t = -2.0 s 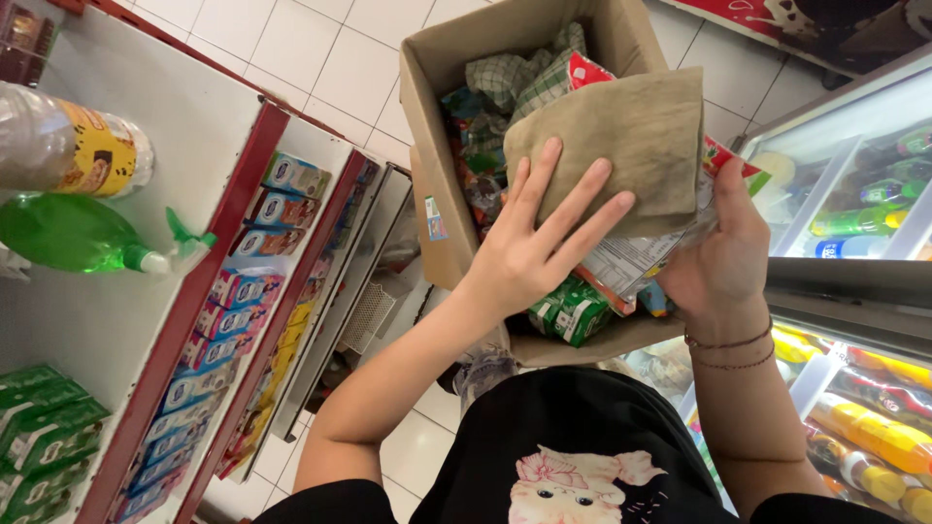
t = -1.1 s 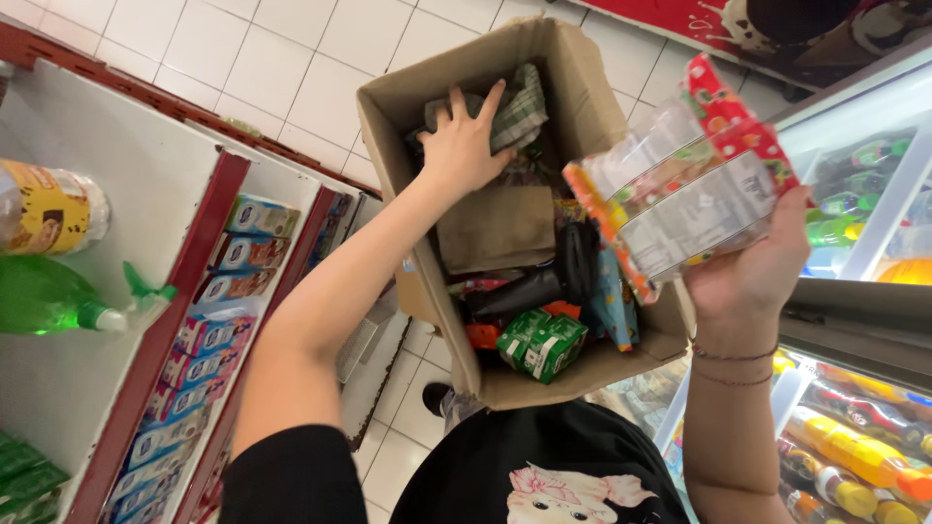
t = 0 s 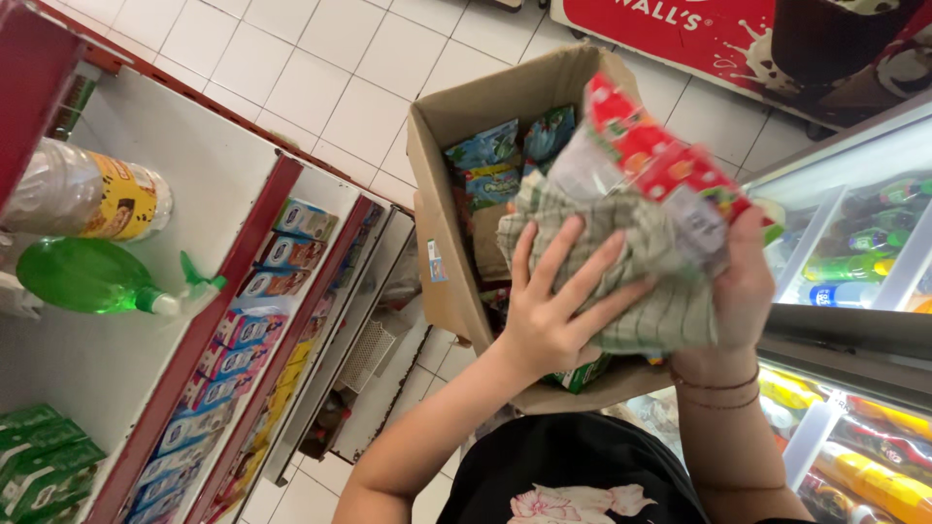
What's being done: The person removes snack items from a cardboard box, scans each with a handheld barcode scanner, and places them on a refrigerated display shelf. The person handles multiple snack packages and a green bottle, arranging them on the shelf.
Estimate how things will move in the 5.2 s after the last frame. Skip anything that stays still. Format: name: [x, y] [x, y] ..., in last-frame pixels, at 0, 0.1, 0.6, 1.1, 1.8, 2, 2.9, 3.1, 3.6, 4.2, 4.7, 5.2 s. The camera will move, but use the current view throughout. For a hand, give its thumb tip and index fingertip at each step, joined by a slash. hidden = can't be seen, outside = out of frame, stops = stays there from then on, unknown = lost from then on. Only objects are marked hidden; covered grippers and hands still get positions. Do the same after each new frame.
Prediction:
green checked cloth: [619, 269] [587, 279] [486, 243] [583, 277] [509, 152] [494, 191] stops
large red-topped Mini Jelly bag: [663, 196] [648, 188] [583, 236] [621, 200] [655, 225] [650, 212] [660, 209] [682, 191] [720, 170] [586, 178] [421, 246] [155, 475]
black barcode scanner: [566, 292] [566, 292] [566, 292] [566, 292] [566, 292] [566, 292] [566, 292] [589, 270] [607, 277] [521, 408] outside hidden
left hand: [603, 312]/[641, 279] [587, 306]/[593, 271] [591, 307]/[574, 263] [604, 339]/[643, 306] [531, 188]/[503, 145] [638, 306]/[605, 202] [548, 239]/[554, 221] [557, 286]/[555, 252] [549, 325]/[548, 269] [552, 404]/[541, 359] [451, 444]/[388, 385] outside
right hand: [758, 204]/[689, 156] [787, 194]/[727, 137] [635, 232]/[639, 167] [691, 219]/[624, 199] [753, 225]/[695, 193] [716, 231]/[662, 182] [717, 224]/[706, 196] [735, 206]/[720, 178] [768, 194]/[766, 166] [640, 196]/[630, 164] [447, 294]/[461, 227] [277, 518]/[233, 463]

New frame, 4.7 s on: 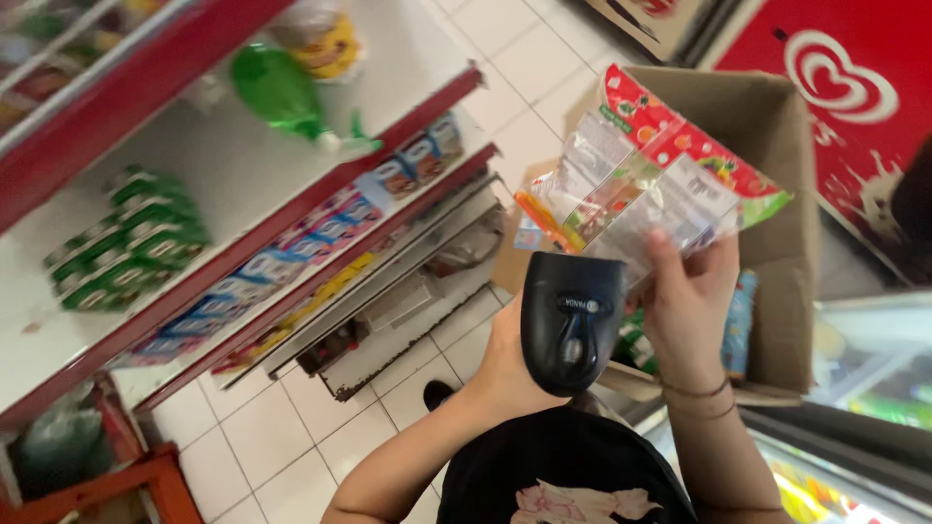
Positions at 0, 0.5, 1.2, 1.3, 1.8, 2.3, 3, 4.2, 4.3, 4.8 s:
large red-topped Mini Jelly bag: [648, 182] [381, 235] [188, 407] [172, 406] [47, 226] outside outside hidden hidden hidden
black barcode scanner: [571, 320] [255, 514] outside outside hidden hidden outside [230, 267] [347, 266] [658, 264]
left hand: [600, 349]/[579, 273] [425, 466]/[432, 351] outside/[46, 466] outside outside [20, 231]/outside [12, 225]/outside [395, 278]/[367, 225] [451, 280]/[429, 228] [614, 288]/[608, 246]
right hand: [653, 229]/[689, 184] [467, 322]/[422, 268] [301, 376]/[272, 299] [299, 367]/[273, 289] [263, 261]/[195, 168] outside outside [480, 199]/[480, 159] [541, 220]/[547, 186] [684, 322]/[676, 301]

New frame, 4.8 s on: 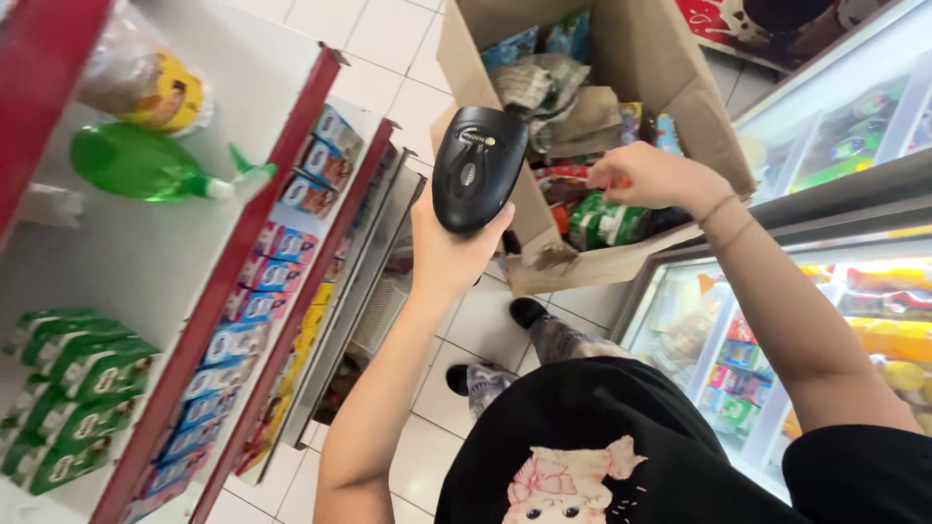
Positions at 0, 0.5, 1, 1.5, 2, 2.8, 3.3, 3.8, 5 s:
black barcode scanner: [478, 169] [516, 155] [517, 221] [533, 306] [501, 362] [404, 386] [328, 523] outside outside
small red-topped Mini Jelly bag: [565, 182] [579, 179] [574, 129] [407, 261] [339, 299] [268, 297] outside outside outside
left hand: [507, 206]/[481, 170] [539, 192]/[518, 161] [544, 272]/[537, 232] [544, 343]/[506, 276] [486, 373]/[469, 324] [439, 429]/[384, 386] outside/[288, 488] outside outside
right hand: [607, 199]/[592, 184] [580, 200]/[579, 185] [606, 136]/[616, 131] [516, 168]/[476, 173] [428, 243]/[404, 232] [361, 250]/[341, 221] [281, 389]/[253, 331] [153, 493]/[46, 439] outside

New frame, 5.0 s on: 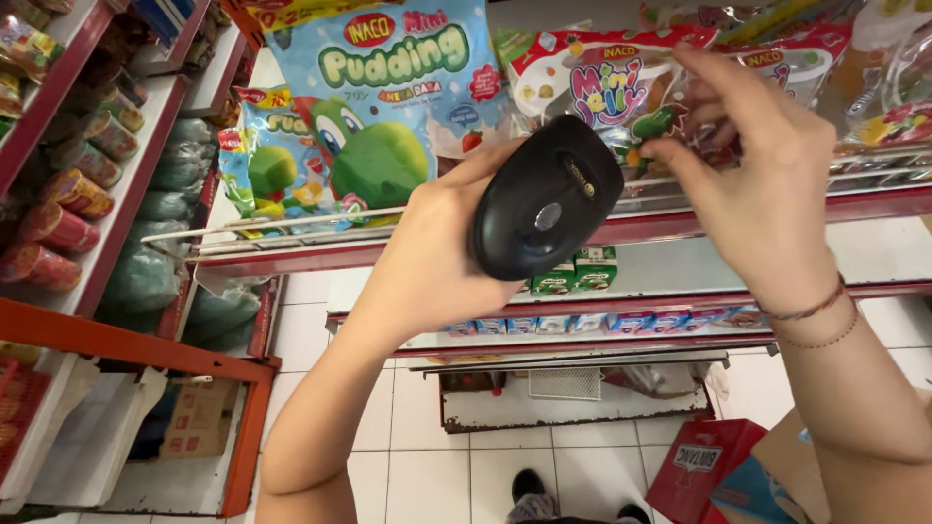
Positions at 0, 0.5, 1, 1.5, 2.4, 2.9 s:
black barcode scanner: [546, 198] [520, 192] [662, 271] outside outside outside
small red-topped Mini Jelly bag: [604, 90] [594, 107] [590, 103] hidden hidden hidden
left hand: [519, 268]/[543, 177] [503, 258]/[521, 190] [676, 315]/[673, 249] [926, 451]/outside outside outside
right hand: [649, 148]/[681, 52] [644, 172]/[668, 90] [758, 225]/[820, 178] outside outside outside

